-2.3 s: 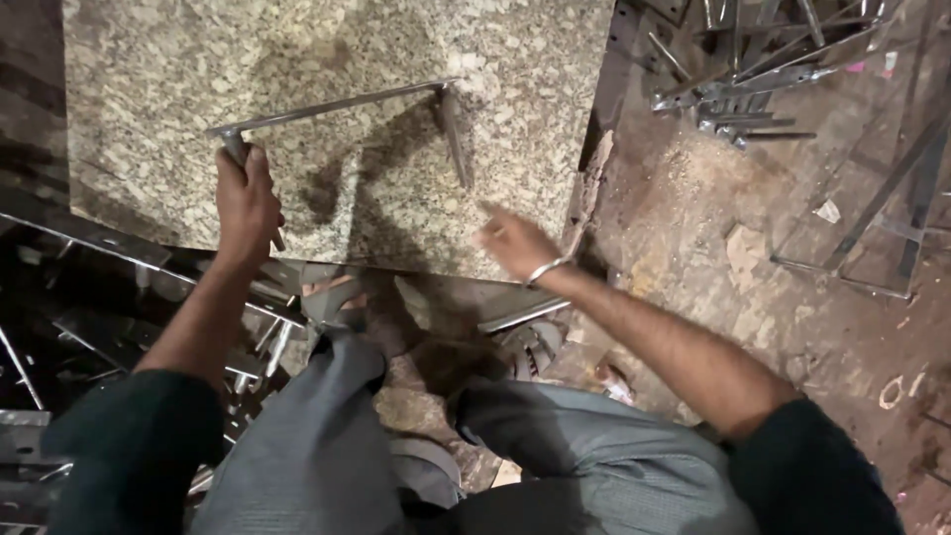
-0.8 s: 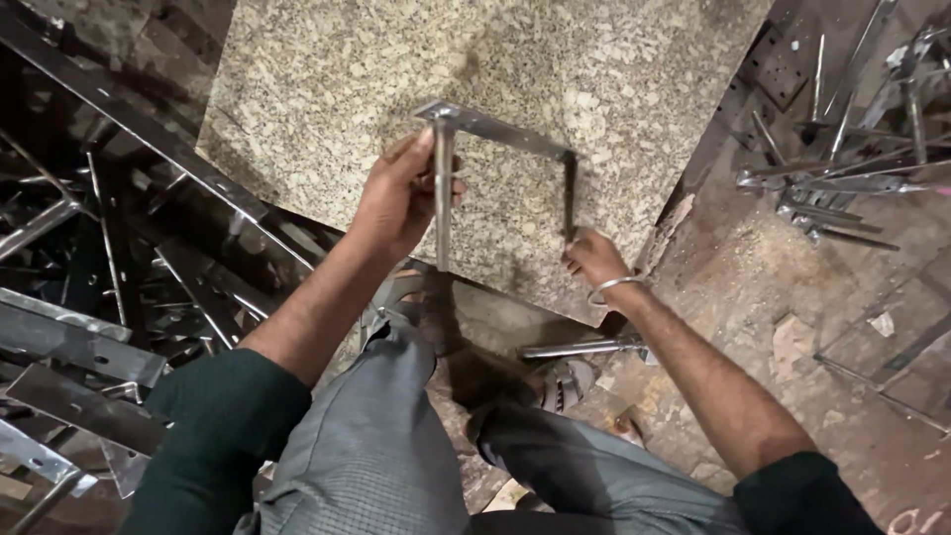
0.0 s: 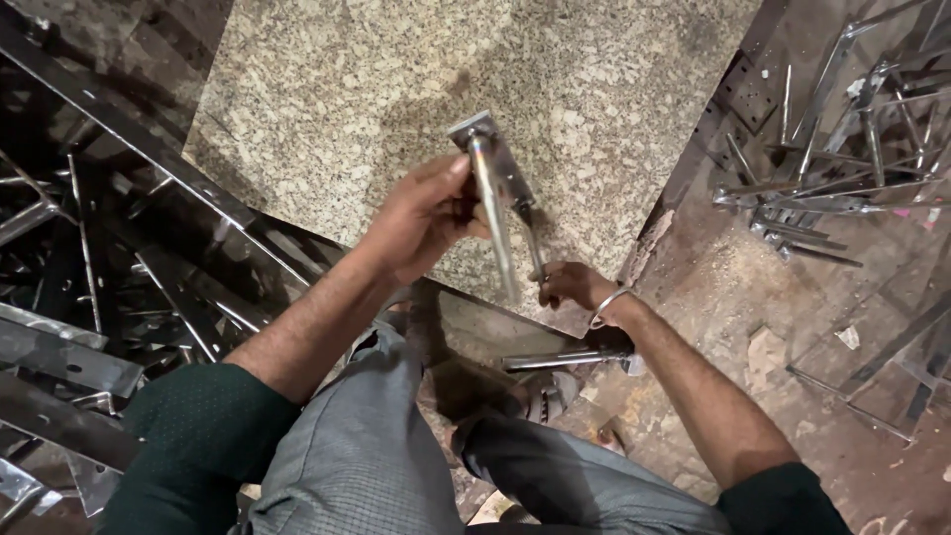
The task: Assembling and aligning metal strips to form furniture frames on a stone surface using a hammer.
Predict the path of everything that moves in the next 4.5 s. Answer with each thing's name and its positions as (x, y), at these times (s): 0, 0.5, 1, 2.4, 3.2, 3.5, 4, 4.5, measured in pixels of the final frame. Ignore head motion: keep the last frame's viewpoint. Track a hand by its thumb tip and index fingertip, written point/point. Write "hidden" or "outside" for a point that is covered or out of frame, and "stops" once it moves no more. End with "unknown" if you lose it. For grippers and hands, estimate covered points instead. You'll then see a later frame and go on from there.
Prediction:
steel strip with two rod legs: (502, 166) (498, 166) (473, 168) (485, 127) (503, 133) (507, 134) (450, 224) (444, 241)
left hand: (459, 158)/(488, 173) (473, 166)/(503, 182) (422, 130)/(442, 166) (395, 156)/(388, 145) (410, 104)/(407, 79) (426, 114)/(411, 82) (348, 130)/(349, 167) (356, 181)/(352, 217)
right hand: (538, 286)/(531, 283) (525, 295)/(517, 295) (525, 296)/(514, 293) (564, 237)/(575, 208) (630, 197)/(637, 172) (605, 214)/(613, 190) (580, 239)/(585, 221) (534, 259)/(539, 237)

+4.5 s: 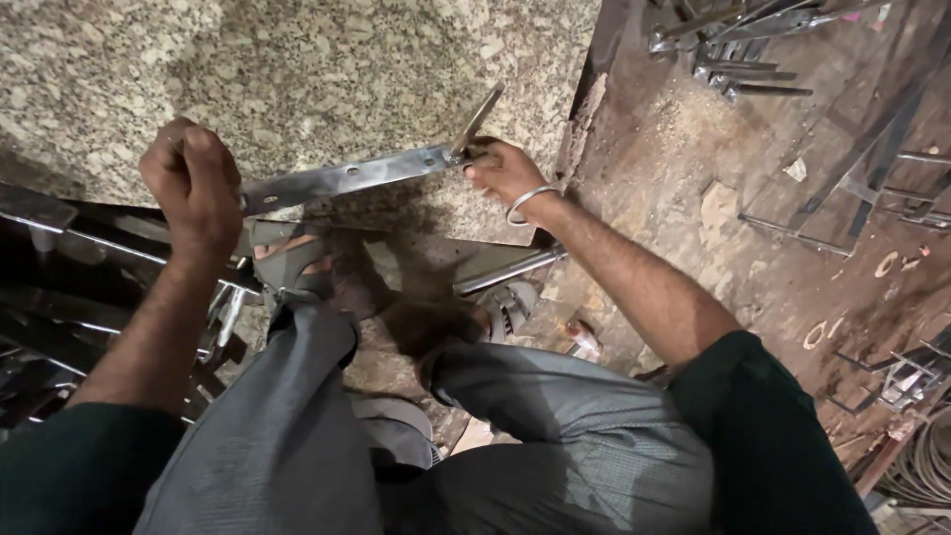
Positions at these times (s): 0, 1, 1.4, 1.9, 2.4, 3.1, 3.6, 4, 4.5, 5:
steel strip with two rod legs: (351, 177) (354, 173) (353, 168) (347, 165) (349, 166) (366, 164) (366, 161) (374, 164) (369, 164) (391, 163)
left hand: (194, 127)/(214, 175) (200, 126)/(220, 161) (203, 124)/(225, 153) (200, 118)/(219, 149) (200, 118)/(219, 152) (244, 136)/(228, 125) (295, 213)/(287, 151) (345, 235)/(339, 163) (264, 204)/(225, 161) (240, 86)/(245, 104)
right hand: (468, 173)/(469, 145) (475, 164)/(473, 155) (482, 166)/(479, 154) (469, 172)/(475, 166) (477, 169)/(477, 161) (475, 167)/(498, 149) (462, 193)/(468, 133) (454, 230)/(444, 166) (486, 191)/(498, 137) (493, 124)/(518, 83)

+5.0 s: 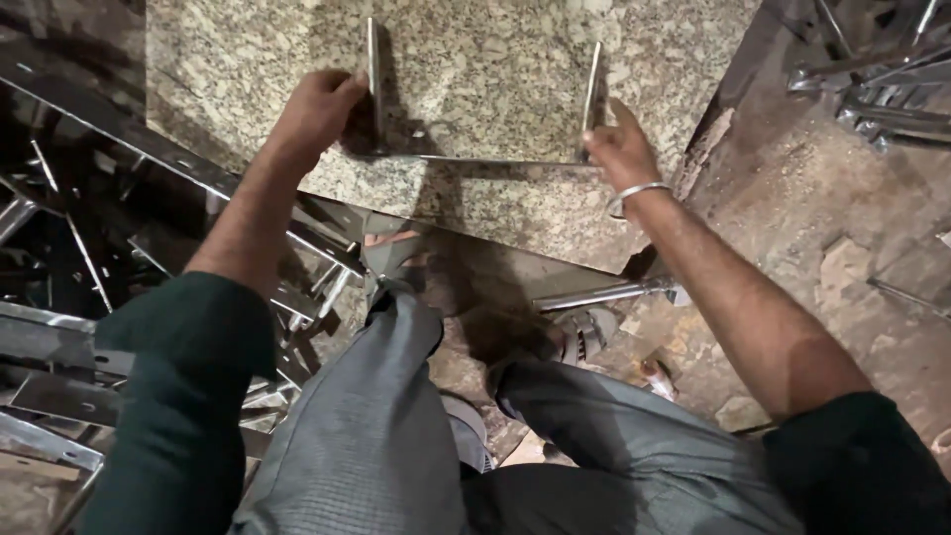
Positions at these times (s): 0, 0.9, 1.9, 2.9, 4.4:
steel strip with two rod legs: (478, 160) (472, 69) (477, 59) (475, 107) hidden
left hand: (361, 74)/(360, 91) (365, 149)/(368, 114) (372, 181)/(370, 156) (366, 116)/(365, 124) (235, 107)/(176, 70)
right hand: (582, 134)/(612, 98) (576, 181)/(581, 129) (565, 208)/(565, 173) (583, 175)/(610, 125) (583, 219)/(589, 171)

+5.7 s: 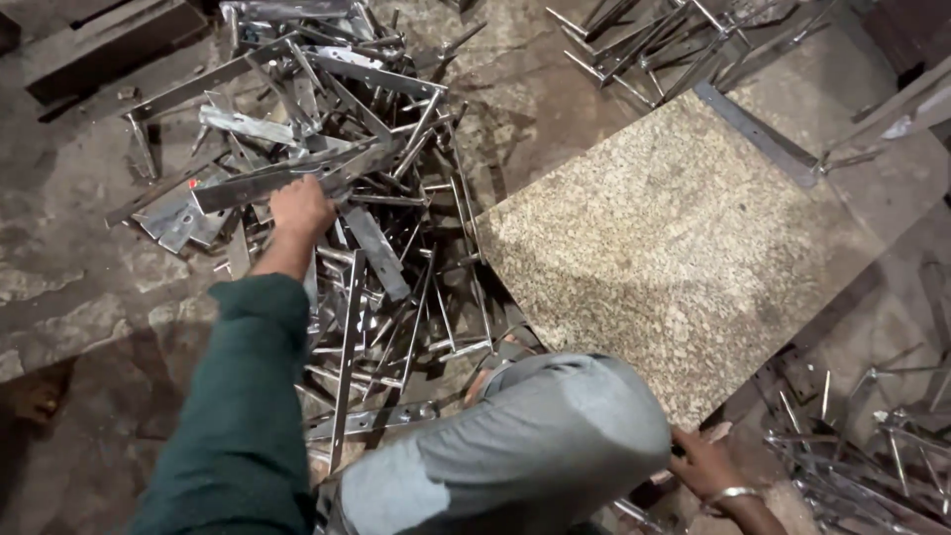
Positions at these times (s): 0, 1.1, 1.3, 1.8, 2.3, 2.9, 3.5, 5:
steel strip with two rod legs: (294, 174) (571, 304) (692, 353) (699, 363) (648, 342) (641, 332) (667, 291) (681, 290)
left hand: (333, 202)/(312, 190) (482, 302)/(455, 317) (629, 332)/(593, 329) (710, 289)/(689, 338) (589, 285)/(584, 300) (595, 288)/(584, 300) (607, 272)/(604, 267) (641, 257)/(644, 266)
right hand: (662, 453)/(663, 422) (713, 451)/(731, 416) (769, 448)/(810, 419) (754, 449)/(738, 443) (708, 408)/(695, 415) (687, 401)/(681, 409) (689, 387)/(702, 374) (682, 397)/(695, 378)

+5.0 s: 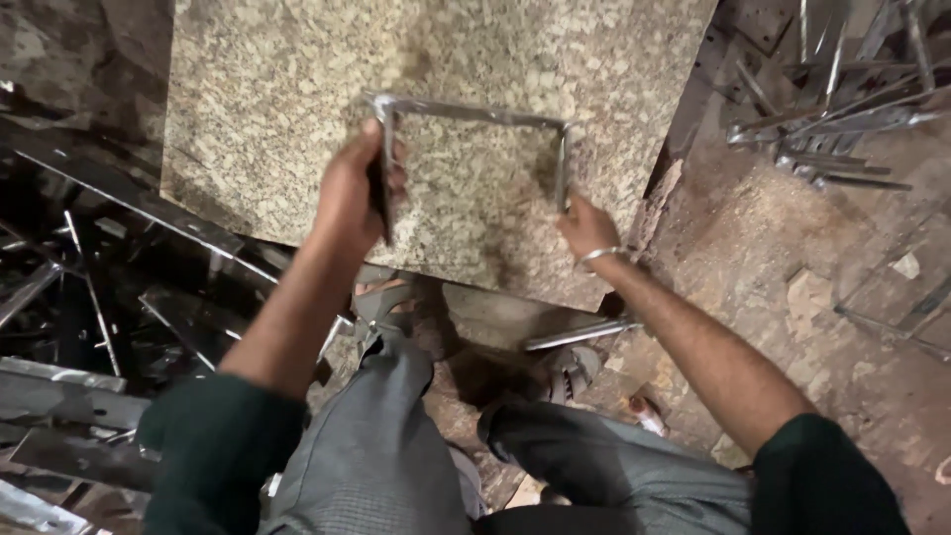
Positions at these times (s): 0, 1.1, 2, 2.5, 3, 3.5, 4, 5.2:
steel strip with two rod legs: (473, 113) (442, 168) (444, 130) (448, 136) (447, 125) (450, 131) (457, 199) outside
left hand: (374, 128)/(395, 130) (477, 197)/(488, 220) (356, 135)/(387, 151) (357, 156)/(347, 134) (352, 256)/(347, 221) (355, 224)/(341, 216) (402, 276)/(379, 257) unknown
right hand: (555, 222)/(560, 187) (516, 256)/(524, 221) (524, 235)/(522, 226) (536, 230)/(544, 211) (526, 279)/(530, 236) (527, 268)/(536, 228) (578, 199)/(594, 161) (556, 253)/(570, 217)

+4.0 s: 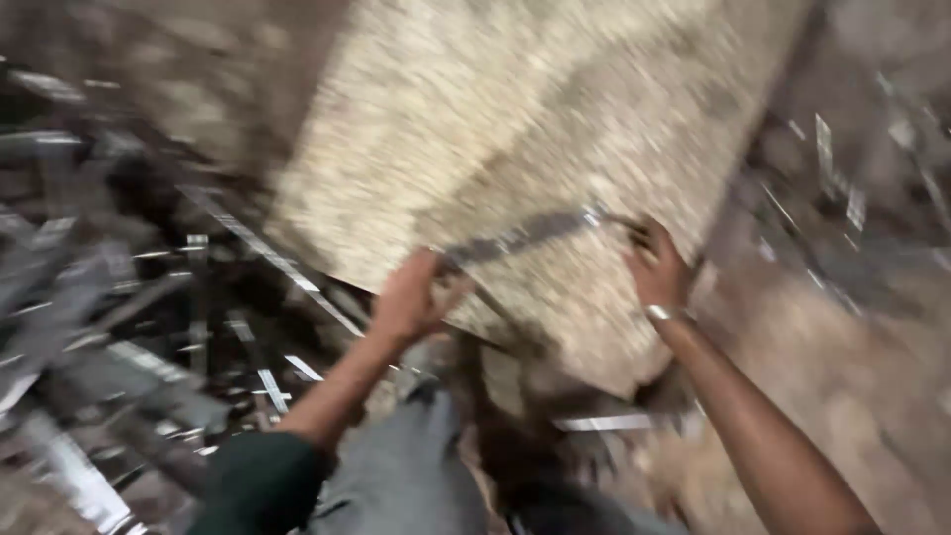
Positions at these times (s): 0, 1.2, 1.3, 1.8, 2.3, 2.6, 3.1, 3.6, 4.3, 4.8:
steel strip with two rod legs: (520, 235) outside outside hidden hidden hidden hidden hidden hidden hidden
steel strip with two rod legs: hidden outside outside outside outside outside (15, 373) (308, 282) (540, 248) (555, 162)
right hand: (625, 251)/(643, 220) (598, 301)/(613, 271) (598, 305)/(611, 275) (603, 328)/(605, 297) (615, 365)/(605, 333) (605, 386)/(597, 344) (621, 377)/(613, 334) (614, 339)/(618, 286) (643, 303)/(641, 317) (657, 265)/(628, 286)

